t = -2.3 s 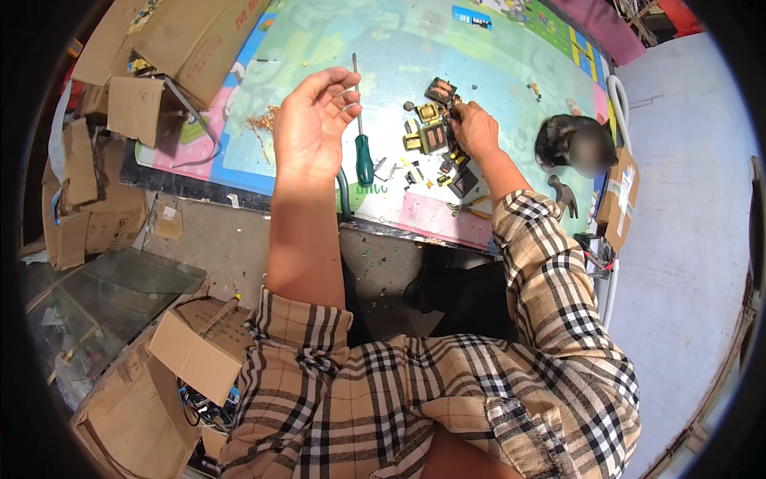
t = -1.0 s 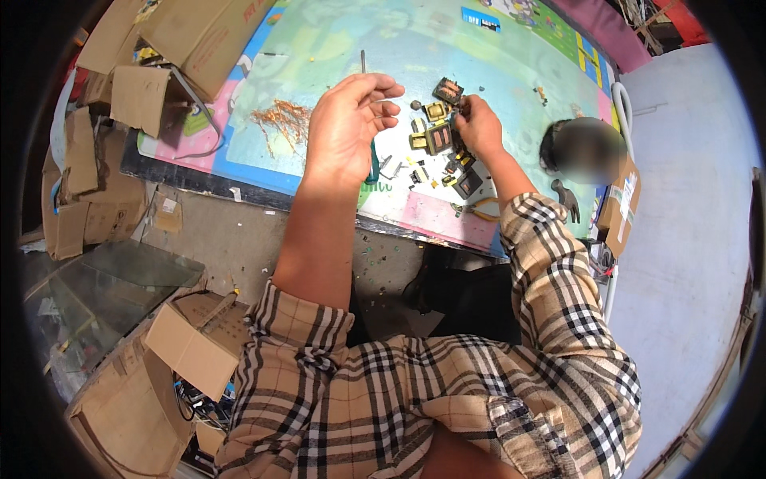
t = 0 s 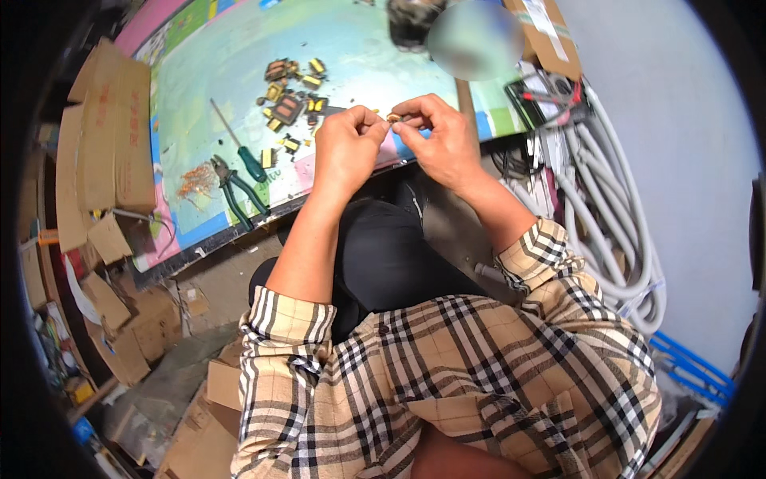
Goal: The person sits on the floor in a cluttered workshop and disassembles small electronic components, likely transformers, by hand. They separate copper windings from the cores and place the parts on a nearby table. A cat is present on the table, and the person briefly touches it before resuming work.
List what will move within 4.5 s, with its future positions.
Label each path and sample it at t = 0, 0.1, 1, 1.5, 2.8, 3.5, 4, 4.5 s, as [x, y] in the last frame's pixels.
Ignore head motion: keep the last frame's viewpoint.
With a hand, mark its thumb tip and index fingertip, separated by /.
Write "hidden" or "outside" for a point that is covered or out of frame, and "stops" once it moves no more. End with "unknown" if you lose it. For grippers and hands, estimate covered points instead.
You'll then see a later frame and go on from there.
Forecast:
claw hammer with wooden handle: [464, 96] [464, 96] [454, 100] [467, 153] [433, 163] [434, 183] [429, 177] [431, 174]
small transformer with copper winding: [393, 119] [406, 130] [405, 167] [410, 168] [410, 163] [409, 162] [407, 157] [407, 156]
left hand: [386, 124]/[383, 131] [398, 134]/[393, 137] [402, 172]/[405, 175] [402, 169]/[406, 172] [405, 166]/[406, 166] stops
right hand: [401, 126]/[402, 114] [411, 137]/[413, 126] [457, 103]/[444, 111] [474, 198]/[478, 197] [463, 210]/[474, 201] [461, 217]/[471, 211] stops

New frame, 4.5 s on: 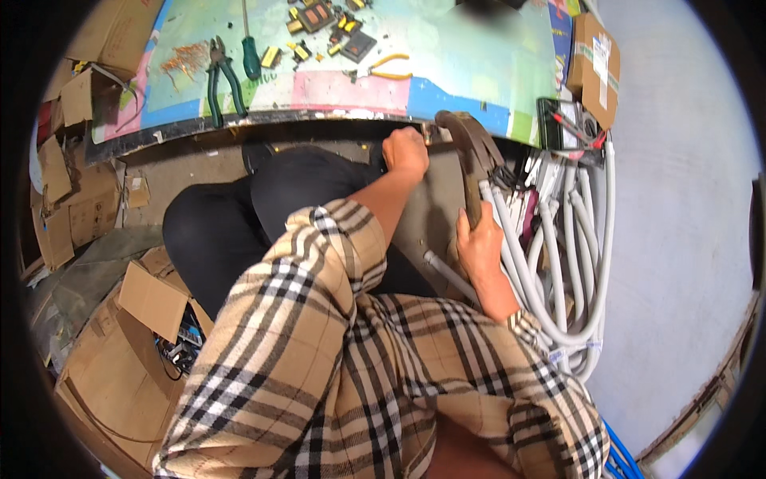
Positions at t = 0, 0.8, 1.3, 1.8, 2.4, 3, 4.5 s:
claw hammer with wooden handle: [469, 170] [479, 172] [475, 183] [478, 176] [480, 174] [481, 175] [513, 106]
small transformer with copper winding: [426, 134] [430, 137] [429, 135] [439, 133] [436, 135] [425, 136] [382, 75]
left hand: [416, 140]/[421, 142] [424, 140]/[423, 139] [427, 144]/[426, 149] [434, 138]/[426, 138] [428, 136]/[424, 137] [419, 141]/[415, 140] [387, 68]/[379, 73]
right hand: [462, 215]/[476, 212] [465, 215]/[478, 214] [467, 220]/[477, 219] [467, 213]/[478, 213] [470, 212]/[482, 212] [470, 214]/[480, 215] [502, 106]/[500, 115]

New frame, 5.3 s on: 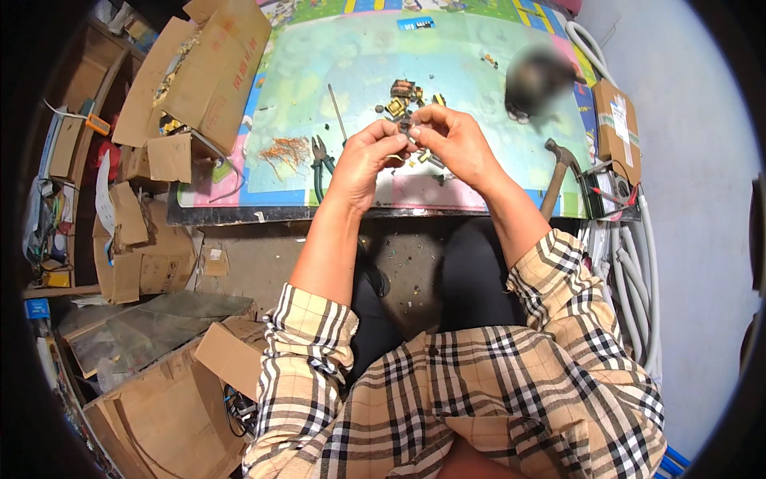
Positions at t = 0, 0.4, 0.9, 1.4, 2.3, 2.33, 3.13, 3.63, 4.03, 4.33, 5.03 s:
small transformer with copper winding: [406, 128] [412, 116] [397, 121] [387, 116] [379, 107] [383, 106] [409, 118] [417, 126] [402, 125] [410, 123] [422, 128]
thin strip of yellow tape: hidden hidden [418, 124] [404, 122] [416, 117] [420, 113] [420, 106] [435, 97] [465, 88] [513, 82] [582, 96]
left hand: [402, 136]/[402, 137] [412, 123]/[418, 131] [388, 117]/[407, 129] [380, 109]/[400, 116] [370, 103]/[390, 103] [374, 104]/[393, 104] [403, 118]/[420, 129] [416, 127]/[416, 137] [396, 122]/[404, 132] [405, 121]/[412, 131] [416, 125]/[421, 136]
right hand: [415, 132]/[412, 126] [419, 126]/[417, 118] [426, 127]/[420, 121] [419, 125]/[416, 120] [423, 124]/[420, 122] [423, 120]/[419, 122] [425, 105]/[423, 107] [439, 98]/[435, 95] [467, 86]/[467, 87] [521, 85]/[524, 93] [588, 103]/[586, 95]

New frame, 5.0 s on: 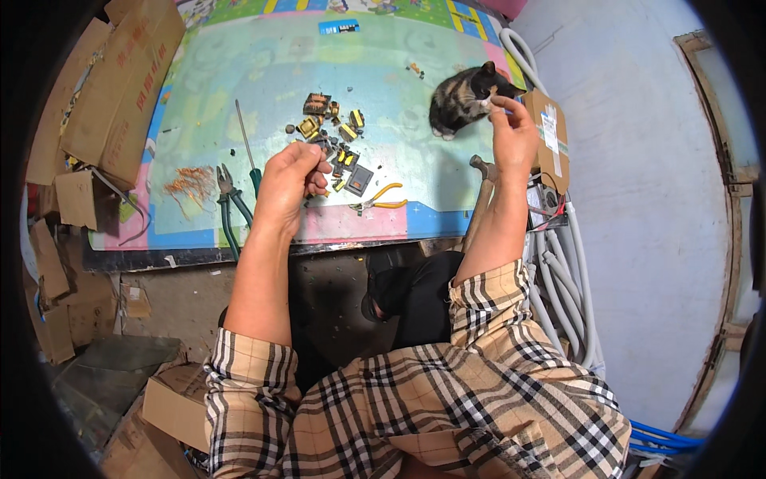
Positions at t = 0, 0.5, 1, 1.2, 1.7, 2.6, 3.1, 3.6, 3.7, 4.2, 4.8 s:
thin strip of yellow tape: [490, 102] [501, 110] [510, 112] hidden hidden hidden hidden hidden hidden hidden hidden
right hand: [495, 108]/[494, 100] [509, 110]/[500, 110] [522, 111]/[508, 109] [524, 115]/[518, 108] [511, 112]/[509, 117] [552, 117]/[546, 119] [528, 96]/[533, 102] [512, 130]/[510, 130] [330, 173]/[337, 171] [328, 143]/[334, 142] [340, 139]/[336, 129]

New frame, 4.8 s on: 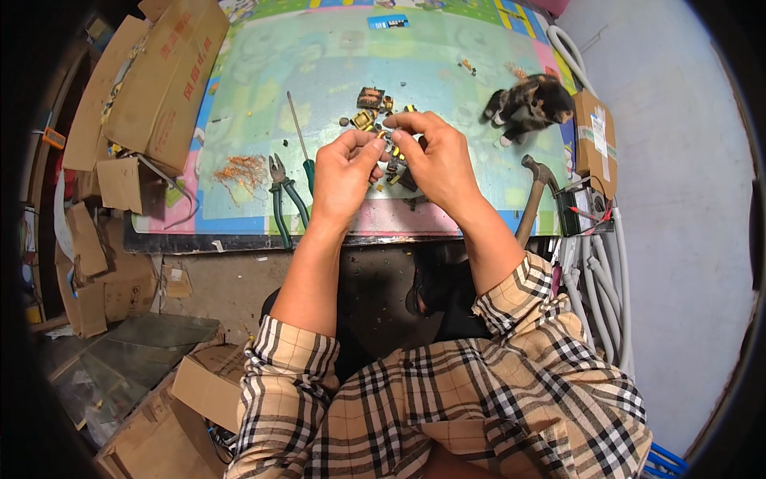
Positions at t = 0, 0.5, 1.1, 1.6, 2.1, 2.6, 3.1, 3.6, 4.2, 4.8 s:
small transformer with copper winding: [384, 137] [385, 137] [371, 145] [356, 142] [384, 137] [446, 110] [435, 110] [401, 115] [357, 121] [355, 118]
left hand: [381, 141]/[385, 144] [376, 137]/[384, 147] [371, 149]/[371, 147] [349, 141]/[348, 152] [306, 131]/[310, 138] [227, 151]/[229, 156] [263, 153]/[257, 159] [374, 132]/[357, 105] [345, 122]/[360, 129] [350, 124]/[355, 123]
right hand: [399, 135]/[394, 126] [399, 136]/[396, 131] [383, 152]/[386, 148] [371, 162]/[370, 155] [395, 139]/[395, 134] [444, 111]/[446, 109] [436, 112]/[437, 114] [406, 118]/[412, 117] [393, 133]/[394, 124] [380, 141]/[385, 140]

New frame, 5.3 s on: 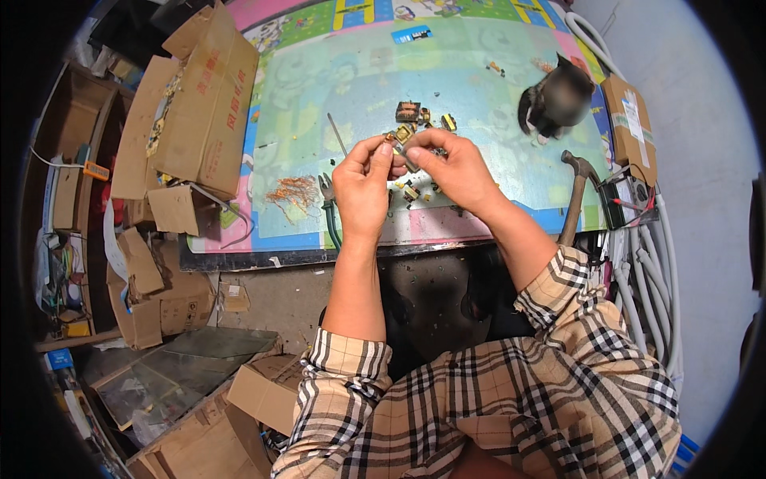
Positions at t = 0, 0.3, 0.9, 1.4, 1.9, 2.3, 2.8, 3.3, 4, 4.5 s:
small transformer with copper winding: [390, 138] [386, 140] [360, 156] [368, 163] [346, 156] [404, 138] [392, 150] [425, 165] [429, 150] [432, 145]
left hand: [389, 145]/[393, 139] [382, 150]/[379, 142] [357, 162]/[354, 154] [366, 166]/[363, 157] [342, 155]/[350, 159] [399, 138]/[421, 137] [380, 136]/[392, 125] [428, 165]/[440, 173] [429, 155]/[439, 156] [428, 157]/[427, 151]
right hand: [411, 152]/[412, 155] [423, 146]/[420, 159] [473, 118]/[477, 131] [481, 117]/[481, 129] [509, 105]/[506, 116] [455, 137]/[451, 148] [431, 173]/[434, 177] [450, 119]/[438, 118] [436, 133]/[431, 140] [434, 129]/[445, 151]

